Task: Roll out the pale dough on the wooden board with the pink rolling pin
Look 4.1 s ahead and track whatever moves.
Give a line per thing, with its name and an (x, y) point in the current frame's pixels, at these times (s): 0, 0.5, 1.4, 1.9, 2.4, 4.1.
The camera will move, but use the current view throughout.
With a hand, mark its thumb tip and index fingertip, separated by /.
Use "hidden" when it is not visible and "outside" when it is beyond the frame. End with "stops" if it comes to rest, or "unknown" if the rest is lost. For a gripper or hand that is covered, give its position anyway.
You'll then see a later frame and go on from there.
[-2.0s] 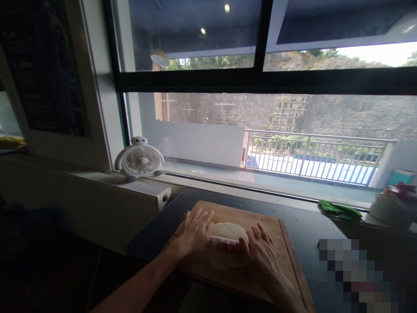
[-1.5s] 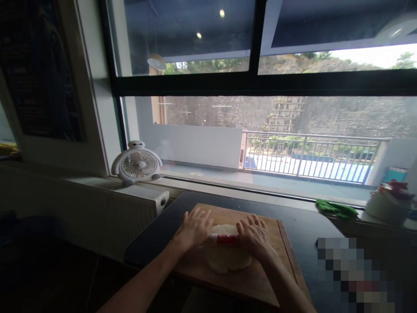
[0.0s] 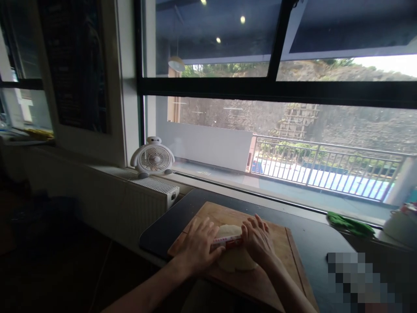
pink rolling pin: (225, 241) (225, 230) (225, 229) (225, 224) (228, 230) (238, 227)
left hand: (223, 246)/(221, 229) (213, 220)/(212, 221) (211, 214)/(211, 217) (214, 207)/(212, 210) (217, 218)/(215, 218) (233, 217)/(234, 217)
right hand: (245, 225)/(242, 224) (237, 215)/(237, 218) (236, 215)/(236, 218) (236, 210)/(237, 214) (238, 220)/(240, 223) (249, 228)/(252, 224)

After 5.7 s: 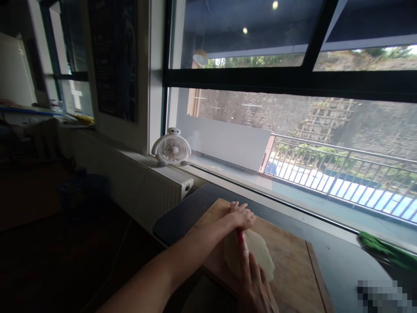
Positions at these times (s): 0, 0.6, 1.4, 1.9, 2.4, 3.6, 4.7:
pink rolling pin: (242, 242) (239, 246) (232, 248) (236, 250) (242, 252) (240, 252) (225, 253)
left hand: (254, 218)/(256, 223) (253, 220)/(251, 217) (241, 219)/(239, 211) (243, 221)/(243, 216) (256, 220)/(251, 218) (240, 225)/(241, 225) (224, 233)/(229, 221)
right hand: (246, 278)/(244, 250) (246, 282)/(241, 252) (237, 288)/(232, 257) (245, 293)/(234, 261) (257, 289)/(245, 263) (255, 286)/(245, 258) (245, 289)/(239, 262)

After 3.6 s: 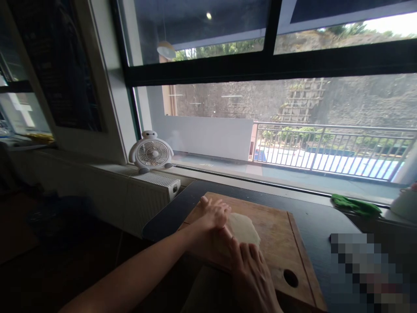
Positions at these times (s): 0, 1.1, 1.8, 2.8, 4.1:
pink rolling pin: (227, 235) (214, 238) (240, 219) (237, 219) (227, 252)
left hand: (227, 211)/(228, 212) (211, 222)/(216, 211) (228, 203)/(226, 202) (225, 207)/(227, 205) (213, 242)/(216, 225)
right hand: (242, 259)/(230, 238) (233, 264)/(225, 243) (263, 214)/(265, 223) unknown

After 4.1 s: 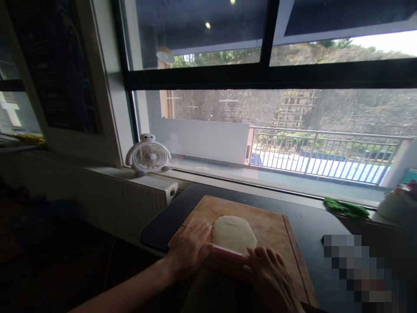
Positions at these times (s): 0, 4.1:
pink rolling pin: (225, 254) (275, 236)
pale dough: (234, 236) (236, 227)
left hand: (212, 244)/(215, 227) (233, 245)/(236, 232)
right hand: (251, 263)/(246, 251) (299, 251)/(291, 243)

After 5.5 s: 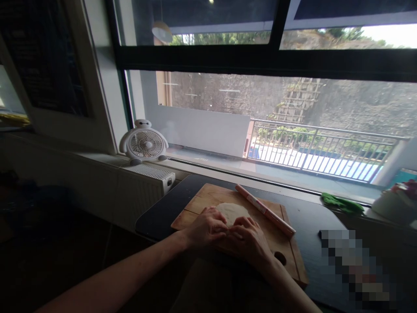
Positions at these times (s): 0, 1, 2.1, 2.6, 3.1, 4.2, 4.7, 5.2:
pink rolling pin: (264, 210) (264, 210) (264, 210) (264, 210) (264, 210) (260, 211) (270, 211) (247, 211)
left hand: (226, 237)/(229, 234) (217, 229)/(221, 228) (225, 233)/(228, 236) (229, 244)/(236, 234) (224, 242)/(230, 238) (248, 226)/(245, 210) (247, 218)/(239, 204) (216, 205)/(217, 191)
right hand: (231, 237)/(228, 234) (237, 234)/(235, 236) (237, 244)/(228, 239) (241, 245)/(234, 243) (238, 244)/(229, 242) (265, 218)/(264, 220) (266, 219)/(267, 220) (250, 230)/(246, 222)

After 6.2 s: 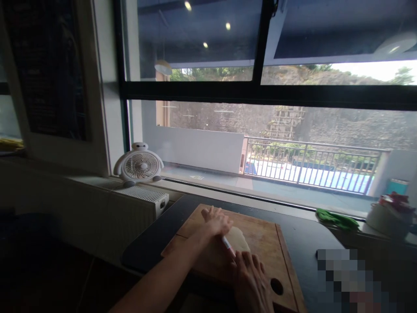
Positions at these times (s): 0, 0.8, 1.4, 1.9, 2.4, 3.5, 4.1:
pink rolling pin: (227, 246) (221, 248) (209, 253) (216, 251) (216, 251) (216, 252) (218, 245)
right hand: (239, 268)/(231, 256) (230, 277)/(224, 253) (217, 285)/(207, 261) (227, 285)/(218, 259) (232, 265)/(229, 258) (227, 265)/(224, 257) (235, 245)/(235, 239)

